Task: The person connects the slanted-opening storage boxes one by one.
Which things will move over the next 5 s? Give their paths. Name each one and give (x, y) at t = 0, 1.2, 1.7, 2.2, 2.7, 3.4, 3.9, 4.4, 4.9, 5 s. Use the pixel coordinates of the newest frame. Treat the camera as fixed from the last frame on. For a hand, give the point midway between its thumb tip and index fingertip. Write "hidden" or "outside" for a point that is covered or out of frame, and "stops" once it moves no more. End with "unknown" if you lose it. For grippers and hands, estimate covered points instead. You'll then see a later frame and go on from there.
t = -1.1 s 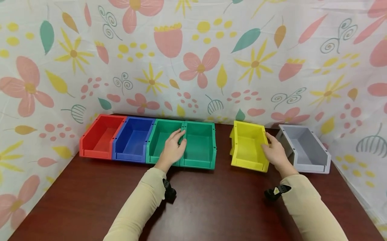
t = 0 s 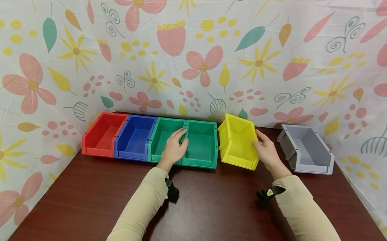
yellow storage bin: (239, 142) (237, 140) (237, 141) (237, 142) (237, 142) (236, 143) (235, 145) (234, 147) stops
right hand: (262, 134) (257, 128) (248, 124) (227, 129) unknown

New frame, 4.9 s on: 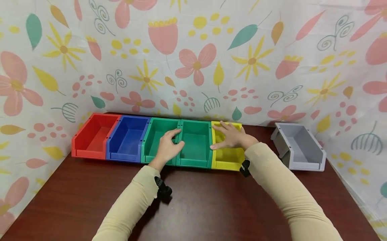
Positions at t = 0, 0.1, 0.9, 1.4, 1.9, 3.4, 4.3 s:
gray storage bin: (299, 147) (299, 147) (299, 147) (299, 147) (299, 146) (268, 142) (268, 142)
left hand: (188, 135) (188, 135) (209, 134) (224, 138) (225, 140) (222, 138) unknown
right hand: (218, 136) (219, 135) (258, 133) (292, 132) (322, 142) (292, 143) (292, 141)

